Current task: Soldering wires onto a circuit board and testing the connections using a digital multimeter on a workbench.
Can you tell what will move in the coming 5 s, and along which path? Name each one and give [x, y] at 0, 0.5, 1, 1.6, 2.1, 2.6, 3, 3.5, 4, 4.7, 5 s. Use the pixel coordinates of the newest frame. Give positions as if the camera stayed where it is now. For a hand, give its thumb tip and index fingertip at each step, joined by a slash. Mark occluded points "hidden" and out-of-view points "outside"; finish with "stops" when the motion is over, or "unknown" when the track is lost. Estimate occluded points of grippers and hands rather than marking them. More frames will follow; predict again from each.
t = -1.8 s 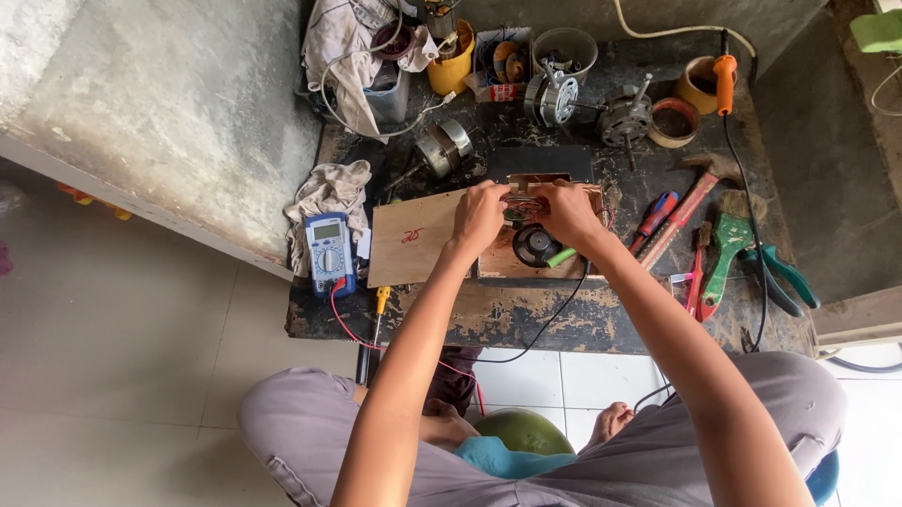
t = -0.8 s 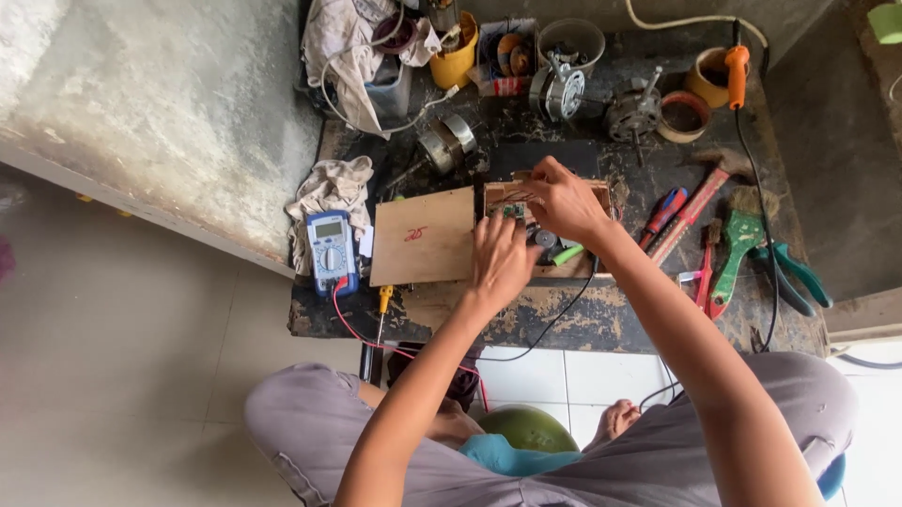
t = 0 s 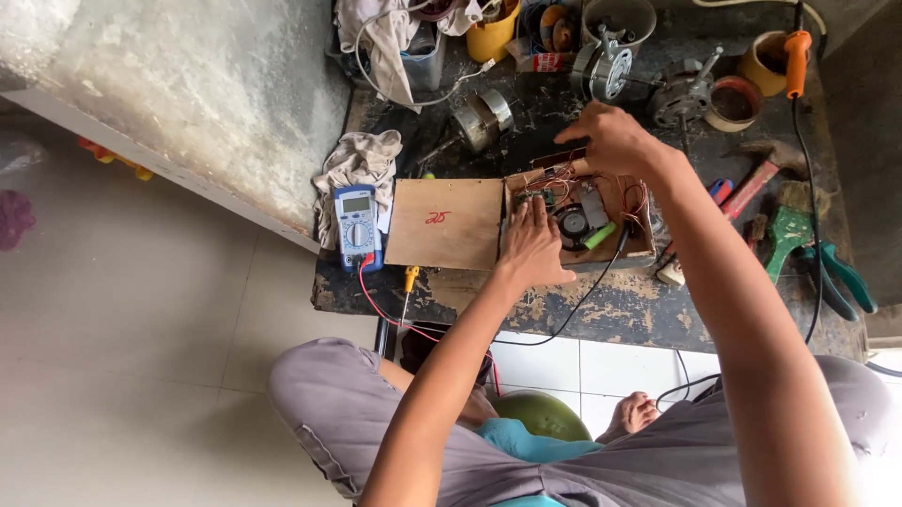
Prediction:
green cylindrical battery: [599, 235] [599, 235] [599, 235] [599, 235] [599, 235] [601, 245] [614, 235] [629, 254] stops
left hand: [576, 281]/[551, 219] [562, 256]/[556, 210] [559, 275]/[556, 219] [562, 278]/[555, 237] [562, 276]/[553, 232] [567, 278]/[552, 230] [569, 281]/[552, 235] [568, 277]/[553, 233] [567, 279]/[553, 235] [578, 287]/[552, 226] [596, 271]/[557, 215]
right hand: [589, 147]/[561, 142] [566, 148]/[565, 143] [568, 164]/[569, 165] [574, 184]/[573, 184] [637, 203]/[636, 201] [588, 244]/[622, 228] [606, 216]/[620, 220] [632, 190]/[628, 205] [620, 211]/[625, 220] [615, 207]/[603, 194] [607, 201]/[587, 199]

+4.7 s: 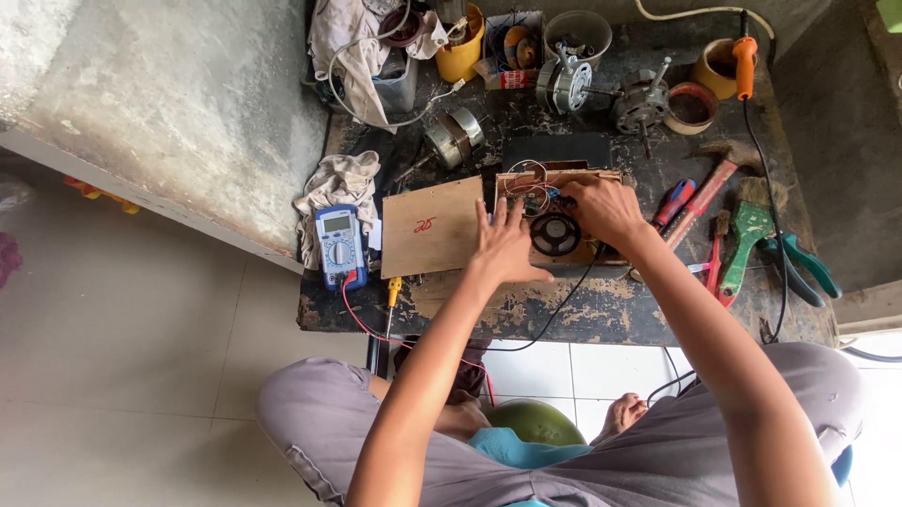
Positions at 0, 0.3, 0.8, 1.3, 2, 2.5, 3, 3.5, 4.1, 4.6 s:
black multimeter probe: [599, 251] [599, 251] [599, 251] [599, 251] [599, 251] [599, 255] [598, 259] [617, 233] [556, 272] [675, 222]
left hand: [553, 285]/[526, 229] [567, 268]/[529, 218] [564, 280]/[557, 250] [561, 276]/[552, 267] [560, 274]/[551, 268] [560, 277]/[552, 270] [561, 277]/[552, 270] [568, 270]/[568, 255] [551, 249]/[557, 251] [593, 252]/[604, 250]
right hand: [584, 207]/[573, 196] [574, 202]/[556, 201] [585, 200]/[580, 194] [573, 206]/[563, 201] [582, 207]/[571, 199] [579, 239]/[582, 237] [591, 251]/[603, 248] [611, 250]/[619, 225] [553, 288]/[547, 291] [664, 249]/[653, 247]

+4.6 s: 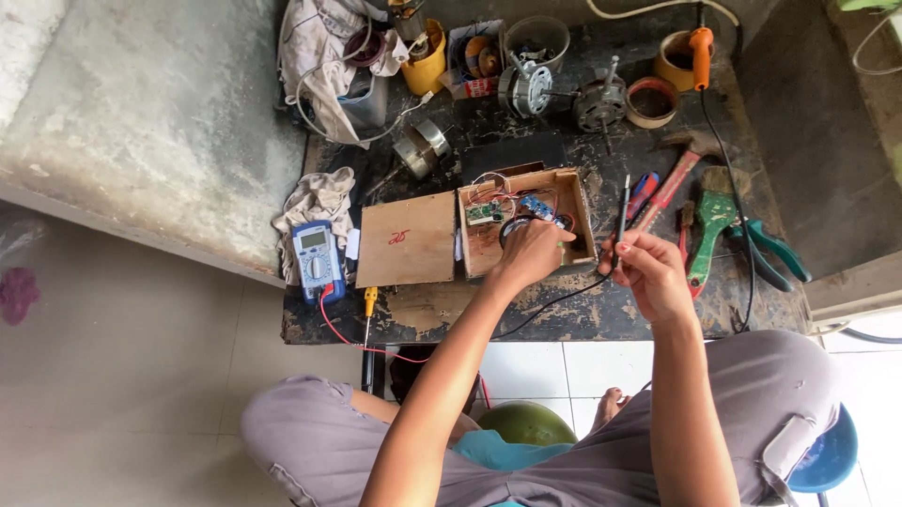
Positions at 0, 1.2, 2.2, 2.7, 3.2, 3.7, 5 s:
black multimeter probe: [622, 218] [593, 235] [596, 231] [573, 258] [485, 294] [305, 252] hidden
left hand: [560, 252]/[572, 249] [509, 228]/[527, 224] [494, 260]/[509, 245] [489, 262]/[501, 256] [493, 295]/[484, 281] [318, 250]/[316, 245] [491, 290]/[488, 290]
right hand: [619, 244]/[609, 243] [592, 259]/[583, 248] [592, 260]/[587, 249] [579, 283]/[569, 271] [494, 319]/[493, 312] [486, 326]/[489, 314] [505, 270]/[498, 259]

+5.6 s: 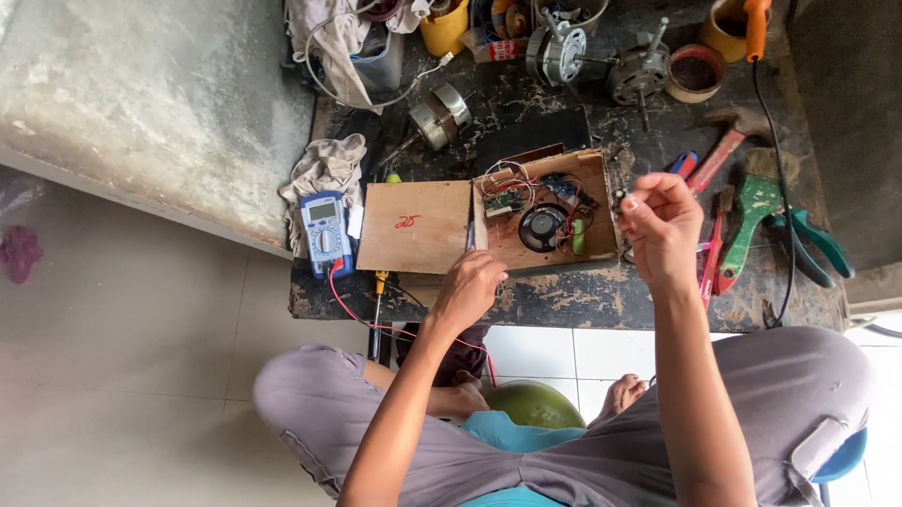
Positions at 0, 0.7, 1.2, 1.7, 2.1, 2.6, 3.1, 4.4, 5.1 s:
small metal component: [622, 201] [637, 196] [625, 201] [595, 165] [555, 151] [566, 153] [559, 156] stops
left hand: [503, 277]/[504, 277] [478, 265]/[489, 261] [483, 278]/[495, 273] [531, 223]/[544, 211] [531, 159]/[540, 140] [555, 159]/[559, 150] [547, 163]/[551, 158] stops
right hand: [626, 198]/[642, 182] [643, 199]/[650, 178] [627, 211]/[634, 180] [596, 168]/[602, 148] [565, 152]/[568, 135] [573, 153]/[576, 141] [567, 155]/[562, 144] stops

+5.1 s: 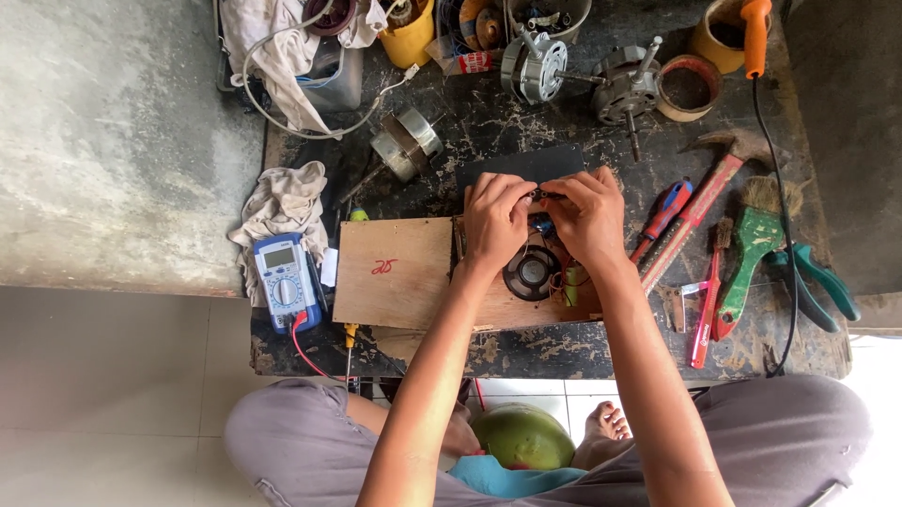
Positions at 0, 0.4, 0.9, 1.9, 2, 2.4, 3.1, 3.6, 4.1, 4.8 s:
small metal component: [538, 194] [534, 193] [532, 193] [532, 190] [536, 187] [527, 195] [534, 214] [516, 196] [500, 206] [498, 210]
left hand: [528, 195]/[533, 190] [524, 198]/[527, 194] [517, 196]/[524, 193] [480, 202]/[494, 180] [480, 203]/[494, 180] [483, 183]/[497, 175] [476, 253]/[488, 246] [493, 275]/[520, 247] [506, 273]/[514, 257] [507, 275]/[515, 260]
right hand: [547, 198]/[544, 185] [542, 198]/[542, 187] [541, 196]/[540, 184] [545, 191]/[541, 181] [550, 187]/[547, 177] [543, 194]/[538, 186] [543, 220]/[544, 206] [530, 202]/[531, 191] [506, 215]/[511, 204] [506, 217]/[505, 205]

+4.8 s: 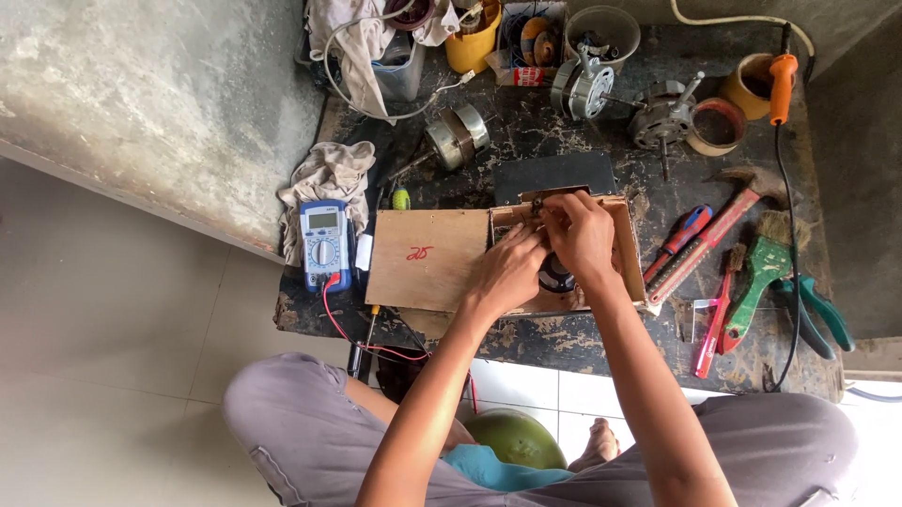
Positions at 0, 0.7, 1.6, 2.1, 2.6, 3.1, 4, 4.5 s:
left hand: [535, 268]/[544, 255] [533, 268]/[544, 253] [532, 268]/[542, 255] [533, 267]/[542, 256] [529, 271]/[540, 261] [507, 254]/[518, 230] [510, 279]/[520, 243] [529, 249]/[534, 238]
right hand: [542, 213]/[545, 201] [541, 215]/[537, 205] [541, 219]/[541, 200] [543, 222]/[543, 213] [544, 224]/[550, 216] [594, 236]/[599, 228] [546, 263]/[543, 244] [543, 251]/[545, 241]

